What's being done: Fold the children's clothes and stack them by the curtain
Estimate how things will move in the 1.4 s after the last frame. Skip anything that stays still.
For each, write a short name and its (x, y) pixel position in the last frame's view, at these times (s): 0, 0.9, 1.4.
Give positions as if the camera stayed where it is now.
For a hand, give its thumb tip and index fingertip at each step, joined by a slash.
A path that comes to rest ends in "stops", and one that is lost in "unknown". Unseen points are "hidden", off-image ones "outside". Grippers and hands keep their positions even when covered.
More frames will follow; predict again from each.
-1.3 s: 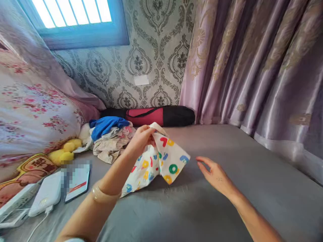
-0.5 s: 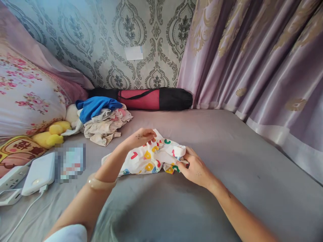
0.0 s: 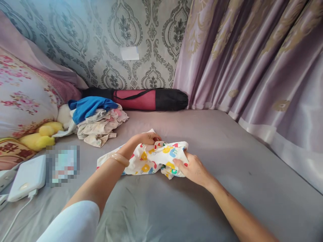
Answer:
white child's shirt with colorful letters: (149, 159) (155, 133) (168, 120)
left hand: (155, 145)/(161, 143) (137, 105)/(136, 107) (143, 98)/(140, 101)
right hand: (176, 161)/(175, 158) (189, 106)/(186, 108) (202, 74)/(197, 79)

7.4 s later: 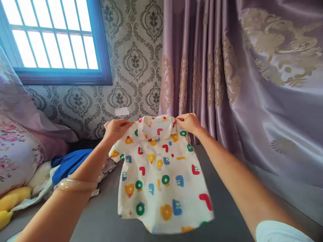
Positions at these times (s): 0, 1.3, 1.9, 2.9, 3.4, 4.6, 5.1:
white child's shirt with colorful letters: (160, 171) (151, 147) (159, 203) (164, 225) (162, 220) (158, 213) (159, 215)
left hand: (132, 123)/(131, 125) (119, 119)/(121, 116) (111, 122)/(111, 121) (136, 169)/(137, 172) (136, 169)/(136, 171) (123, 177)/(118, 181) (125, 172)/(124, 172)
right hand: (176, 120)/(176, 124) (183, 115)/(180, 117) (191, 120)/(189, 121) (175, 163)/(175, 166) (172, 163)/(171, 165) (184, 166)/(186, 169) (183, 164)/(184, 163)

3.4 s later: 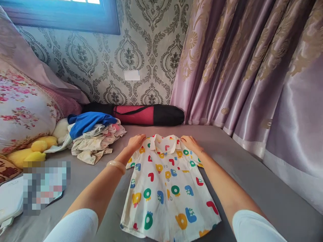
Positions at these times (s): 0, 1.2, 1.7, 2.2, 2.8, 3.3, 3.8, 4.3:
left hand: (145, 138)/(146, 140) (133, 143)/(129, 146) (135, 140)/(134, 139) (157, 137)/(155, 136) (152, 140)/(158, 138) (156, 144)/(159, 145) (161, 144)/(163, 141) (162, 145)/(164, 145)
right hand: (182, 139)/(180, 141) (194, 144)/(195, 147) (193, 142)/(194, 141) (172, 137)/(174, 137) (173, 137)/(172, 139) (170, 146)/(170, 147) (168, 143)/(167, 145) (166, 143)/(166, 146)

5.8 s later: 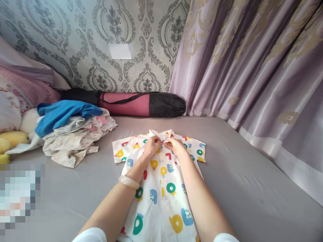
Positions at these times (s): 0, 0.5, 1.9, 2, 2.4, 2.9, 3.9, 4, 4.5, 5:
left hand: (160, 142)/(161, 142) (160, 141)/(161, 141) (162, 140)/(162, 141) (161, 141)/(163, 141) (161, 141)/(162, 142) (161, 142)/(161, 143) (157, 143)/(160, 138) (156, 143)/(159, 139) (156, 143)/(158, 143) (154, 145)/(161, 143)
right hand: (166, 139)/(167, 139) (164, 139)/(168, 142) (165, 140)/(165, 142) (164, 141)/(164, 142) (162, 142)/(162, 143) (162, 144)/(161, 145) (166, 144)/(162, 141) (166, 145)/(163, 141) (165, 141)/(161, 139) (163, 143)/(161, 144)

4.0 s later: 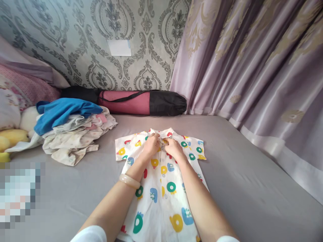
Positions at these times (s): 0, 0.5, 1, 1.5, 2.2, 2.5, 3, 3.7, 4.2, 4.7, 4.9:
left hand: (157, 141)/(160, 137) (156, 142)/(159, 142) (154, 144)/(161, 142) (153, 142)/(161, 134) (135, 133)/(136, 129) (123, 138)/(123, 137) (119, 141)/(120, 138) (150, 138)/(152, 137) (153, 140)/(150, 133) (136, 157)/(134, 149) (117, 178)/(114, 175)
right hand: (166, 144)/(163, 140) (166, 140)/(161, 137) (164, 142)/(162, 143) (159, 145)/(158, 140) (205, 139)/(204, 136) (201, 143)/(202, 140) (204, 145)/(204, 143) (177, 139)/(173, 135) (172, 141)/(174, 135) (188, 145)/(186, 141) (207, 169)/(202, 169)

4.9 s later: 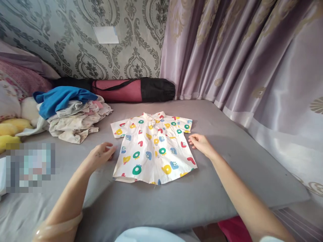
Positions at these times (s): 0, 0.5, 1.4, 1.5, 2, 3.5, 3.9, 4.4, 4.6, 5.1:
left hand: (119, 148)/(115, 148) (125, 161)/(118, 167) (150, 159)/(152, 152) (161, 162)/(164, 155) (183, 132)/(185, 135) (185, 120)/(184, 119) (171, 115)/(173, 107) (161, 120)/(161, 116) (159, 123)/(161, 117) (154, 121)/(158, 117)
right hand: (190, 138)/(187, 139) (189, 157)/(195, 162) (182, 153)/(180, 145) (179, 155)/(177, 146) (188, 146)/(189, 149) (187, 148)/(189, 152) (186, 150)/(187, 151) (183, 157)/(179, 152) (183, 162)/(175, 155) (182, 163)/(171, 162)

